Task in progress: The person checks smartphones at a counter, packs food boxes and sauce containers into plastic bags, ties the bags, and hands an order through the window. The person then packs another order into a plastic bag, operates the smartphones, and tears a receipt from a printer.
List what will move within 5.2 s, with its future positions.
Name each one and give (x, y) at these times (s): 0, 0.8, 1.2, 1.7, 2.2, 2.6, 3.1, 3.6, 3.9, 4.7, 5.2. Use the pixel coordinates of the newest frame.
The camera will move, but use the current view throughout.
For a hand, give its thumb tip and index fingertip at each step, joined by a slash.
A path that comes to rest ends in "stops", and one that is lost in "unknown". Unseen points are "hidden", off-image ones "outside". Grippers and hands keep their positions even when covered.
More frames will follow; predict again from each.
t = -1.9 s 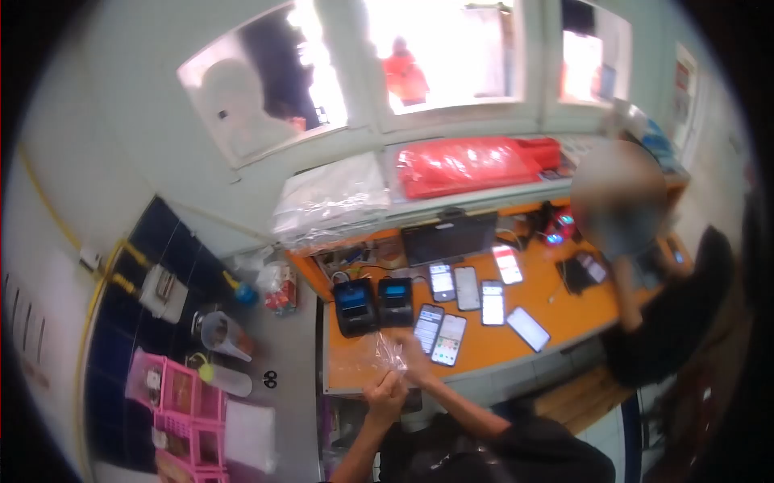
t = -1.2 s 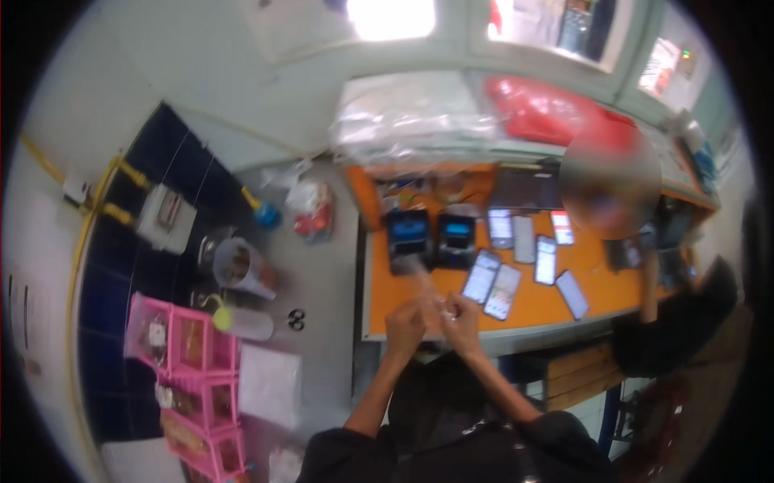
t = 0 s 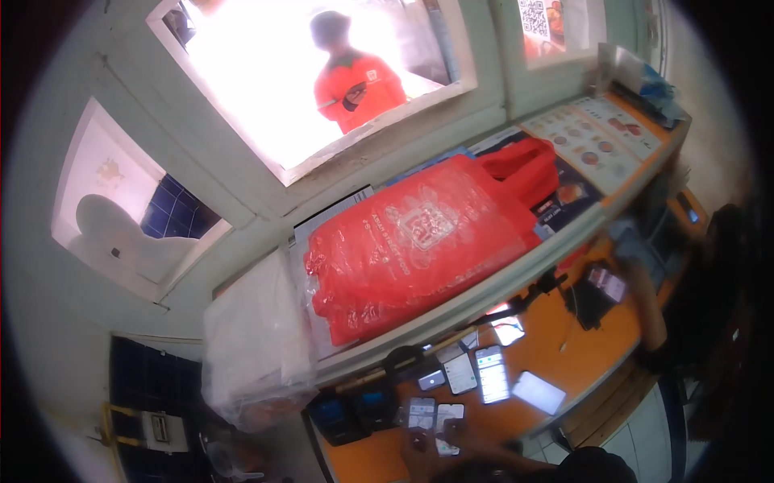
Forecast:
small clear plastic bag: (433, 432) (441, 433) (439, 437) (441, 442) (440, 436) (446, 433) (434, 438) (433, 439) (424, 444) (387, 474) outside
left hand: (430, 432)/(423, 431) (441, 432)/(436, 436) (431, 428)/(427, 442) (420, 434)/(425, 447) (439, 434)/(434, 436) (432, 442)/(436, 452) (425, 431)/(422, 436) (422, 432)/(423, 439) (411, 429)/(411, 439) (228, 398)/(220, 399) (266, 446)/(261, 439)
right hand: (437, 434)/(440, 433) (443, 436)/(443, 432) (446, 454)/(450, 450) (442, 463)/(434, 437) (438, 432)/(437, 430) (454, 414)/(452, 409) (437, 451)/(434, 445) (434, 445)/(429, 438) (431, 449)/(432, 445) (449, 441)/(451, 444) (370, 473)/(374, 478)

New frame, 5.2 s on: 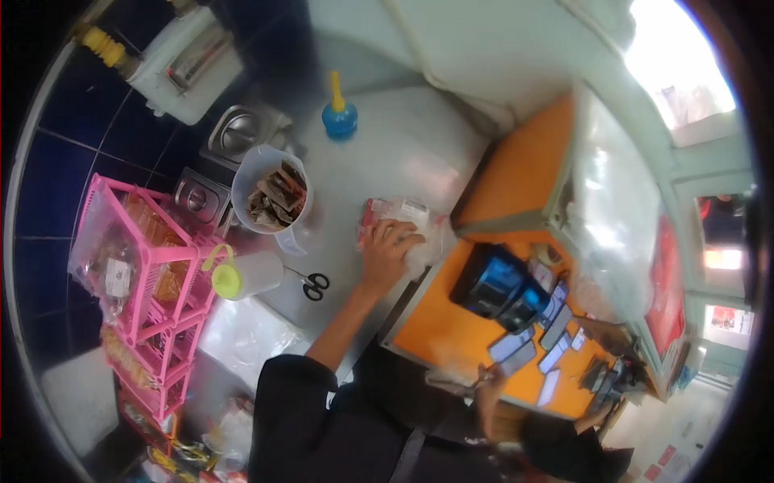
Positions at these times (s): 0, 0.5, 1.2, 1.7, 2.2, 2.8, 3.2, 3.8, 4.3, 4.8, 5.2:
small clear plastic bag: (453, 377) (453, 355) (434, 417) (423, 447) (392, 457) (289, 444) (255, 423) (270, 467) (275, 467) (280, 465) hidden
large clear plastic carrier bag: hidden hidden hidden hidden hidden hidden hidden hidden (241, 345) (236, 363) (231, 380)
left hand: (403, 248)/(419, 240) (406, 268)/(414, 255) outside (323, 466)/(316, 459) (263, 449)/(246, 443) (239, 433)/(226, 427) (249, 437)/(238, 433) (272, 473)/(263, 466) (283, 473)/(274, 465) (296, 474)/(289, 467) (304, 475)/(298, 467)
right hand: (481, 367)/(487, 377) (479, 349)/(484, 359) (476, 380)/(477, 382) (434, 434)/(441, 437) (407, 451)/(411, 455) (302, 440)/(296, 437) (267, 425)/(260, 416) (282, 367)/(262, 357) (271, 356)/(255, 352) (262, 375)/(258, 374) (236, 387)/(238, 384)

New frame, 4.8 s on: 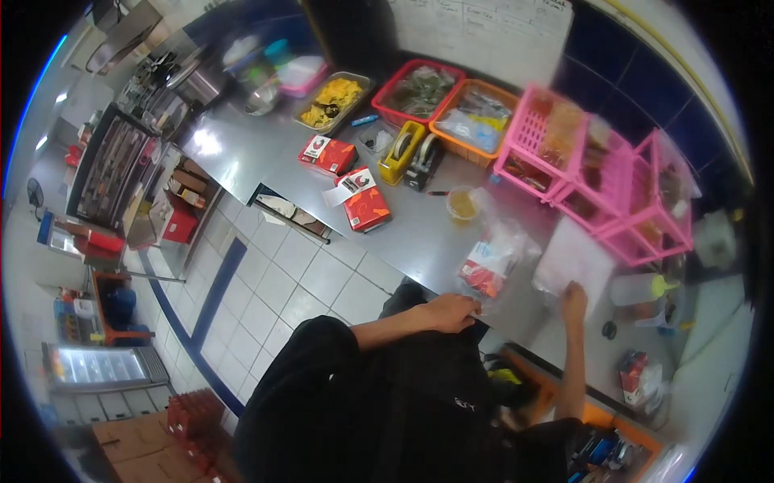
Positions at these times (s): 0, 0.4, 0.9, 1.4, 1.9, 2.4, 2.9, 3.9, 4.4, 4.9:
large clear plastic carrier bag: (571, 263) (578, 264) (611, 283) (429, 271) (305, 253) (294, 264) (296, 261) (310, 257) (301, 299) (276, 266)
red food box with rooster logo: (328, 155) (328, 155) (328, 155) (328, 155) (328, 155) (328, 155) (328, 155) (328, 155) (328, 155) (301, 178)
left hand: (470, 323)/(477, 313) (481, 336)/(488, 328) (477, 300)/(488, 285) (365, 216)/(394, 257) (267, 177)/(292, 206) (278, 241)/(279, 248) (288, 234)/(280, 241) (283, 198)/(285, 196) (281, 229)/(288, 220) (290, 183)/(307, 162)
right hand: (571, 293)/(571, 288) (600, 281)/(599, 283) (632, 276)/(638, 266) (485, 275)/(478, 263) (398, 304)/(374, 301) (323, 286)/(330, 293) (318, 290)/(315, 291) (367, 300)/(371, 312) (309, 338)/(306, 334) (282, 291)/(285, 297)

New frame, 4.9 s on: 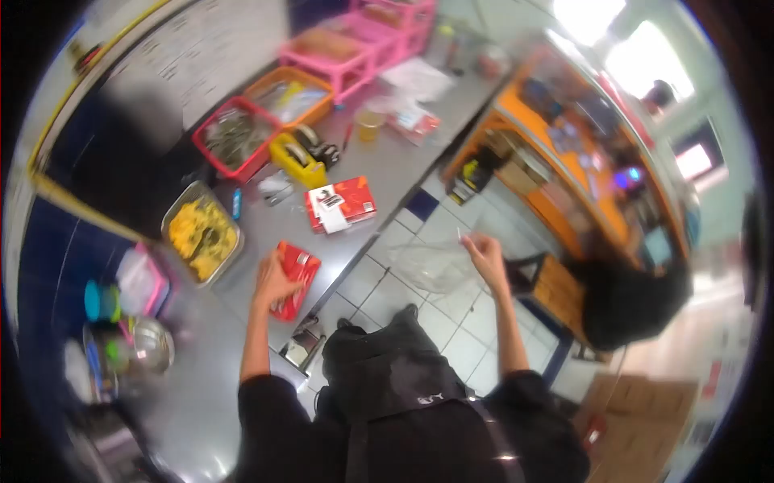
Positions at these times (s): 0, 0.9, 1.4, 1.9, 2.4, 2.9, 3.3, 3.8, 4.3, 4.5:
large clear plastic carrier bag: (429, 266) (318, 319) (291, 258) (326, 254) (319, 235) (314, 245) (312, 252) (328, 260) hidden hidden
red food box with rooster logo: (291, 280) (309, 313) (292, 263) (300, 266) (288, 268) stops
red food box with receipt attached: (340, 204) (340, 204) (340, 204) (340, 204) (340, 204) (340, 204) (343, 197) (343, 204) (431, 200) (459, 207)
left hand: (304, 283)/(283, 255) (310, 317)/(304, 303) (241, 285)/(234, 250) (332, 191)/(326, 180) (363, 191)/(349, 185) (333, 187)/(321, 180) (346, 212)/(345, 191) (350, 212)/(349, 181) (447, 187)/(433, 185) (476, 191)/(461, 192)
right hand: (466, 238)/(466, 246) (367, 369)/(360, 375) (348, 223)/(341, 225) (359, 272)/(354, 271) (356, 243)/(350, 245) (338, 248)/(334, 248) (340, 246)/(339, 247) (434, 207)/(430, 207) (578, 189)/(578, 191) (579, 179)/(582, 180)

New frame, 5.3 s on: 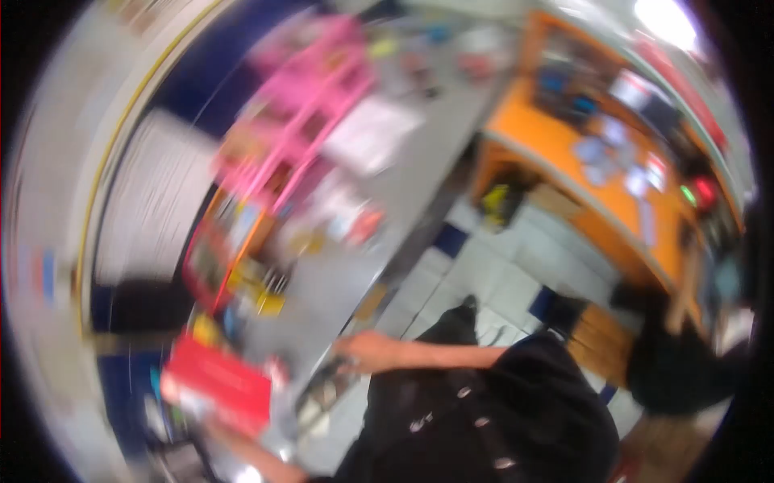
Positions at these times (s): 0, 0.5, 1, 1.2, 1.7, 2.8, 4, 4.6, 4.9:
large clear plastic carrier bag: hidden (244, 416) (253, 403) (266, 389) (247, 400) (225, 417) (206, 363) (214, 293) (216, 283)
red food box with receipt attached: (218, 384) (165, 400) (231, 394) (253, 393) (248, 391) (234, 405) (221, 353) (233, 297) (236, 291)
small clear plastic packet: hidden hidden hidden hidden hidden hidden hidden (225, 225) (199, 246)
left hand: (234, 391)/(236, 388) (164, 416)/(159, 399) (232, 411)/(211, 392) (260, 416)/(240, 397) (251, 409)/(237, 389) (233, 429)/(226, 433) (200, 357)/(195, 357) (228, 226)/(226, 225) (196, 230)/(197, 234)
right hand: (343, 370)/(337, 350) (264, 422)/(252, 398) (285, 395)/(285, 391) (276, 369)/(281, 369) (258, 376)/(261, 384) (241, 397)/(234, 391) (220, 332)/(218, 326) (241, 274)/(241, 268) (239, 263)/(238, 260)

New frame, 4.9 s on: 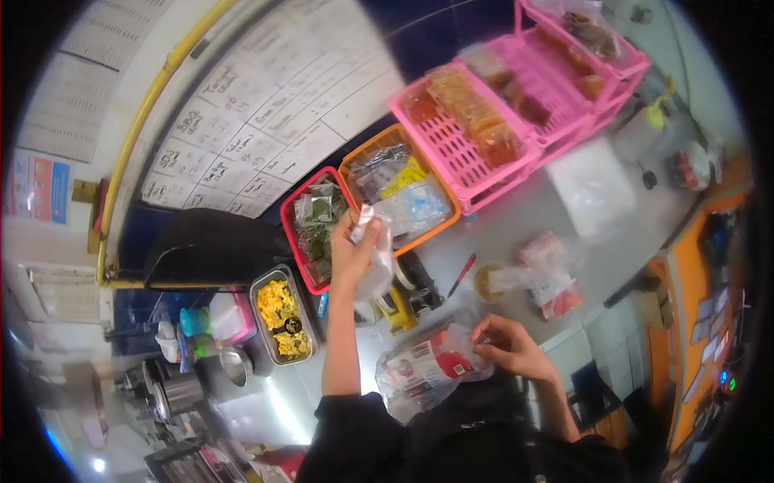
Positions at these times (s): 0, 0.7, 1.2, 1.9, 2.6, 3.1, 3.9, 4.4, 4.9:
large clear plastic carrier bag: (429, 366) (425, 381) (401, 430) (389, 445) (399, 387) (426, 395) (459, 415) (449, 418) (437, 386)
red food box with receipt attached: (433, 360) (414, 374) (392, 431) (389, 441) (421, 385) (429, 390) (455, 407) (452, 415) (434, 387)
small clear plastic packet: (374, 251) (491, 366) hidden hidden hidden hidden hidden hidden hidden
left hand: (377, 221)/(373, 226) (495, 376)/(499, 368) (356, 434)/(360, 425) (368, 458)/(375, 457) (406, 401)/(399, 387) (440, 387)/(433, 386) (474, 415)/(476, 412) (442, 409)/(438, 407) (454, 400)/(445, 391)
right hand: (477, 348)/(475, 340) (473, 413)/(464, 404) (443, 428)/(434, 419) (373, 455)/(371, 438) (420, 402)/(400, 375) (420, 421)/(412, 410) (430, 374)/(419, 363) (440, 393)/(441, 387) (450, 395)/(452, 384)

